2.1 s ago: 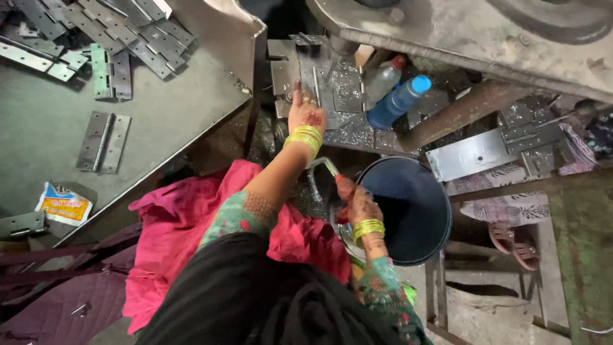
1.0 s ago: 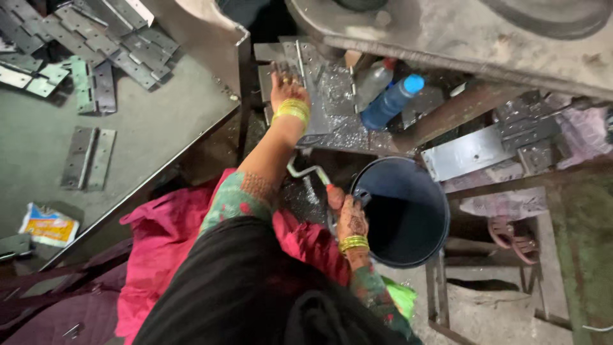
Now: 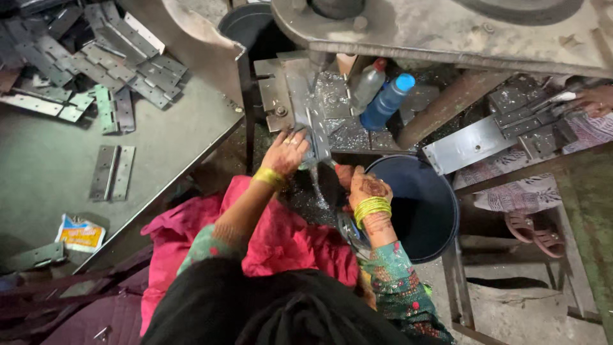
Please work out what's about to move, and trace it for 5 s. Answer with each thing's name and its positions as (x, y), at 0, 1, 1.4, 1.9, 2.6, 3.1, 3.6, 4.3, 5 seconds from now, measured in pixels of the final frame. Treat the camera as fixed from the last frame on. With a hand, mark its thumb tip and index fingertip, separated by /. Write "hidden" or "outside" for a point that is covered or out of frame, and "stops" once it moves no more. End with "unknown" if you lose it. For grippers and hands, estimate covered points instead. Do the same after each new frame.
bent metal lever with red cloth-wrapped handle: (335, 168) (338, 170) (334, 188) (335, 186) (340, 181) (341, 179) (340, 179) (341, 170) (335, 173)
steel butt hinge: (312, 139) (310, 117) (308, 108) (303, 97) (305, 88) (301, 77) stops
steel butt hinge: (112, 173) (112, 173) (112, 173) (112, 173) (112, 173) (112, 173) (112, 173) (196, 141) (320, 107)
left hand: (307, 141)/(312, 129) (316, 134)/(311, 125) (308, 127)/(306, 118) (306, 117)/(302, 114) (303, 116)/(302, 112) (307, 103)/(302, 95) (241, 124)/(239, 123) (183, 132)/(183, 140) (301, 120)/(303, 119)
right hand: (357, 190)/(361, 174) (354, 198)/(361, 181) (343, 210)/(351, 197) (351, 206)/(355, 194) (352, 210)/(361, 198) (353, 207)/(363, 197) (350, 203)/(360, 196) (354, 194)/(362, 180) (348, 196)/(353, 186)

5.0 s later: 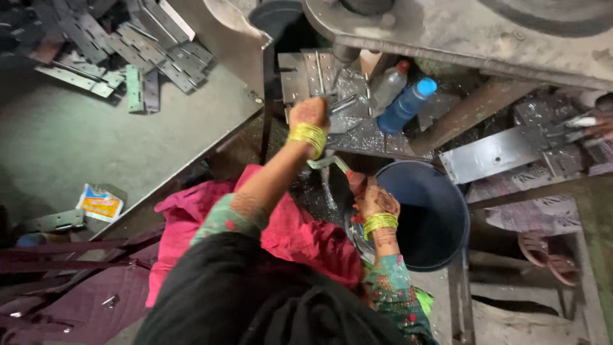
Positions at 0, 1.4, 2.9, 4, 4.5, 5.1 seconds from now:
bent metal lever with red cloth-wrapped handle: (348, 172) (348, 171) (347, 182) (347, 173) (349, 173) (343, 190)
steel butt hinge: (319, 72) (319, 72) (316, 56) hidden hidden hidden
steel butt hinge: (340, 105) (325, 110) (323, 89) (327, 113) (331, 104) (325, 105)
left hand: (320, 118)/(322, 116) (327, 128)/(321, 115) (318, 113)/(315, 100) (320, 137)/(319, 120) (336, 108)/(336, 109) (328, 125)/(322, 113)
right hand: (359, 196)/(365, 187) (361, 194)/(370, 186) (363, 210)/(369, 202) (362, 198)/(366, 190) (362, 193)/(369, 186) (356, 210)/(365, 197)

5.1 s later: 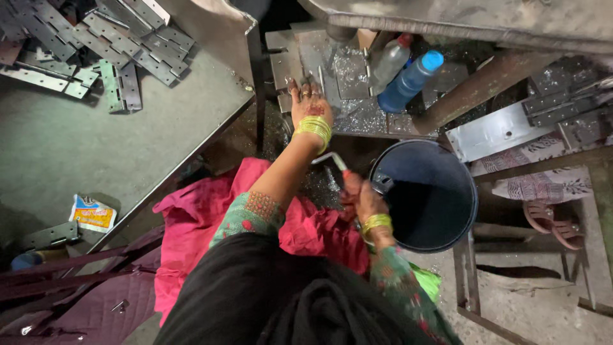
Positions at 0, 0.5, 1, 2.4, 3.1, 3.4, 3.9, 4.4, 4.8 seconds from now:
bent metal lever with red cloth-wrapped handle: (345, 172) (345, 171) (345, 172) (349, 159) (381, 175) (385, 174) (373, 165) (354, 157) (351, 158)
steel butt hinge: (321, 86) (319, 74) (319, 60) (314, 48) stops
steel butt hinge: (171, 44) (171, 44) (171, 44) (171, 44) (181, 62) (184, 98) (219, 125) (313, 98) (324, 98)
greenish steel hinge: (121, 86) (121, 86) (121, 86) (121, 86) (121, 86) (134, 102) (151, 124) (138, 131) (138, 131)
left hand: (325, 105)/(317, 92) (320, 100)/(313, 90) (320, 85)/(314, 71) (285, 182)/(294, 164) (222, 91)/(217, 80) (176, 83)/(149, 70) (182, 114)/(173, 95) (293, 93)/(291, 87) (327, 123)/(322, 110)
right hand: (359, 191)/(368, 177) (357, 191)/(366, 178) (355, 190)/(364, 179) (283, 165)/(286, 157) (382, 200)/(400, 180) (385, 198)/(404, 179) (380, 191)/(397, 176) (369, 187)/(380, 174) (365, 185)/(375, 172)

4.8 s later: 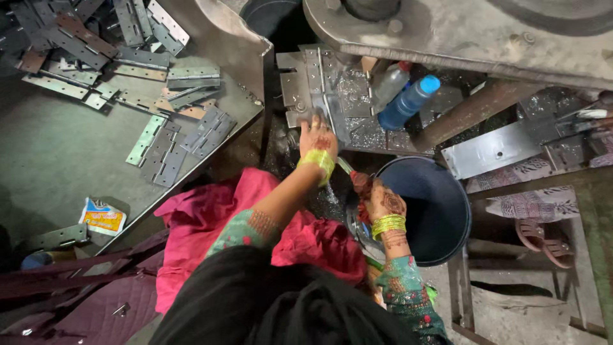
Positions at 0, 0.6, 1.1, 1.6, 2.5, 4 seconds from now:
bent metal lever with red cloth-wrapped handle: (351, 172) (350, 181) (352, 181) (353, 177) (347, 187) (357, 163)
steel butt hinge: (327, 115) (329, 103) (326, 97) (327, 85) (321, 73) (328, 104)
left hand: (329, 139)/(325, 126) (328, 124)/(322, 111) (323, 126)/(320, 120) (322, 108)/(320, 98) (317, 86)/(313, 71) (320, 117)/(326, 100)
right hand: (365, 199)/(374, 186) (367, 206)/(375, 196) (363, 206)/(371, 199) (364, 202)/(370, 198) (362, 208)/(368, 198) (362, 176)/(368, 160)

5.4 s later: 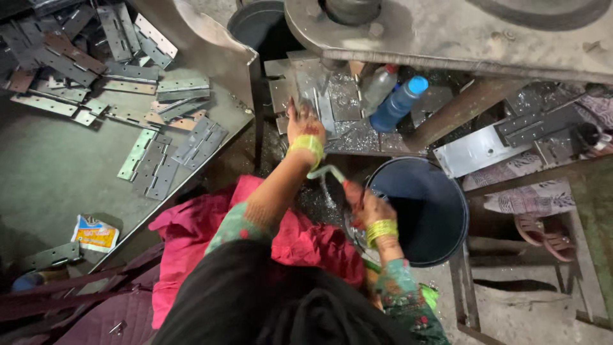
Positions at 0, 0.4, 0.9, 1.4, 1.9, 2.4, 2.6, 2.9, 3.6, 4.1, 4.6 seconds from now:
bent metal lever with red cloth-wrapped handle: (345, 182) (342, 187) (345, 186) (345, 189) (352, 172) (351, 173) (349, 174) (343, 190) (348, 180) (345, 186) (342, 190)
steel butt hinge: (317, 107) (313, 99) (314, 88) (312, 74) (313, 75) (313, 75) (312, 72) (309, 67) hidden hidden hidden
steel butt hinge: (200, 144) (200, 144) (200, 144) (200, 144) (207, 147) (322, 115) (321, 114) (318, 107) (315, 99) (314, 98) (315, 88)
left hand: (316, 129)/(310, 121) (315, 118)/(310, 115) (309, 106)/(306, 102) (307, 108)/(305, 108) (193, 145)/(188, 137) (327, 139)/(328, 124) (329, 140)/(328, 131) (316, 131)/(315, 127) (318, 126)/(313, 123) (321, 127)/(314, 125) (314, 113)/(311, 107)
right hand: (353, 208)/(364, 197) (351, 210)/(360, 199) (356, 208)/(364, 199) (349, 211)/(363, 206) (355, 193)/(372, 183) (358, 194)/(367, 186) (356, 197)/(368, 184) (343, 212)/(355, 200) (351, 207)/(360, 201) (348, 211)/(362, 201) (346, 212)/(361, 201)

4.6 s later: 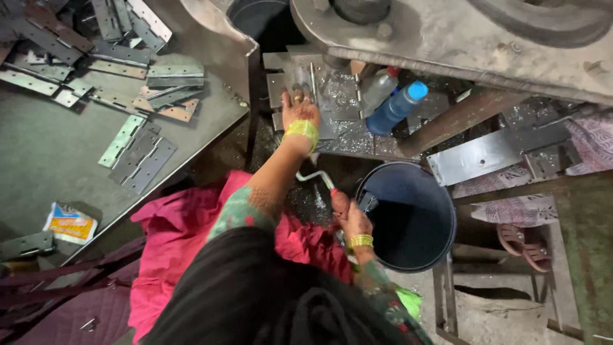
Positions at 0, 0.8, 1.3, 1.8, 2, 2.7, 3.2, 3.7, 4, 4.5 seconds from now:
bent metal lever with red cloth-wrapped handle: (333, 190) (338, 179) (337, 178) (338, 180) (332, 190) (340, 178) (338, 187) (342, 187) (344, 192) (339, 186)
steel butt hinge: (313, 84) (310, 91) (317, 101) (314, 106) (312, 106) (313, 84) (310, 74) stops
folded steel hinge: (175, 76) (175, 76) (175, 76) (175, 76) (175, 76) (175, 76) (175, 76) (175, 76) (179, 69) (192, 94)
left hand: (310, 110)/(308, 103) (311, 129)/(306, 105) (318, 117)/(316, 110) (314, 129)/(312, 122) (314, 130)/(311, 126) (315, 113)/(311, 116) (305, 99)/(301, 98) (236, 105)/(234, 103) (201, 100)/(177, 66) (194, 114)/(188, 99)

